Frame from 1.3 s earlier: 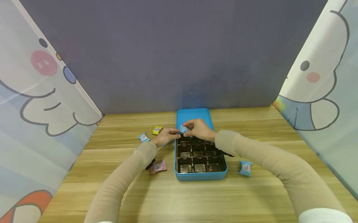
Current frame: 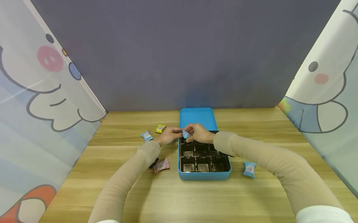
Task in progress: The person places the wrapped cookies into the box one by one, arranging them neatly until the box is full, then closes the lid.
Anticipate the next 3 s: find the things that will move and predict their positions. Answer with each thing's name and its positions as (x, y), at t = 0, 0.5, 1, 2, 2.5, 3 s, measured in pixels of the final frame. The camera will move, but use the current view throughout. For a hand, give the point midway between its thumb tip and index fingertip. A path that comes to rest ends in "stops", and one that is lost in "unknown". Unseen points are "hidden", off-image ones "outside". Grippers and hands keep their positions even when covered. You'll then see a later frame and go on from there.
right hand: (184, 138) (185, 139) (185, 138) (194, 131) (204, 126) (213, 123)

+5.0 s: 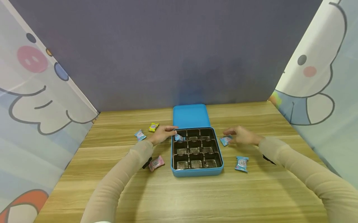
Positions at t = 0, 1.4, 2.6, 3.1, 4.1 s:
blue wrapped cookie: (227, 141) (226, 141) (225, 139) (226, 133) hidden

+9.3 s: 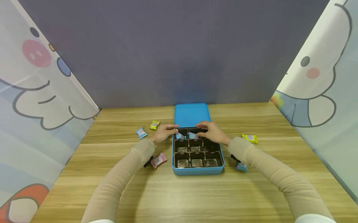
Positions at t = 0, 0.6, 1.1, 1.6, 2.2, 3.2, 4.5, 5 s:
right hand: (196, 132) (200, 131) (208, 130) (216, 129) (228, 129) (242, 131) (248, 137) (249, 139)

